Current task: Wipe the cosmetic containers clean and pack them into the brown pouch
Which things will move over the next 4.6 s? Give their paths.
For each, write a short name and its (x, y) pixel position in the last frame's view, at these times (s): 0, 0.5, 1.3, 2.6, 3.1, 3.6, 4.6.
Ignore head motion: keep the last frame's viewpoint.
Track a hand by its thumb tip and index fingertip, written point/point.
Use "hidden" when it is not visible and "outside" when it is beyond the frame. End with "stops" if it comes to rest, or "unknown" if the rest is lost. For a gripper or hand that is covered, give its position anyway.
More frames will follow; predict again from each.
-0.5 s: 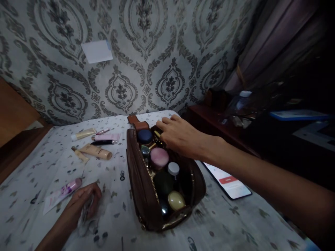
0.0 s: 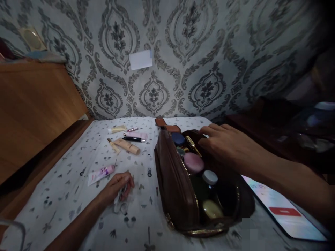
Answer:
pink and white cosmetic tube: (102, 174) (102, 174) (111, 169) (127, 188) (122, 186) (122, 182) (121, 195)
crumpled white wipe: (121, 198) (122, 208) (121, 207) (126, 204) (119, 190) (121, 207) hidden
left hand: (130, 175)/(132, 188) (135, 186)/(135, 194) (115, 168)/(115, 167) (134, 161)/(126, 172) (128, 166)/(131, 167) (129, 187)/(128, 183) (124, 194)/(124, 185)
right hand: (206, 146)/(203, 149) outside (122, 206)/(119, 204) (131, 189)/(126, 187) (125, 193)/(130, 205) (128, 194)/(131, 176) (119, 206)/(125, 198)

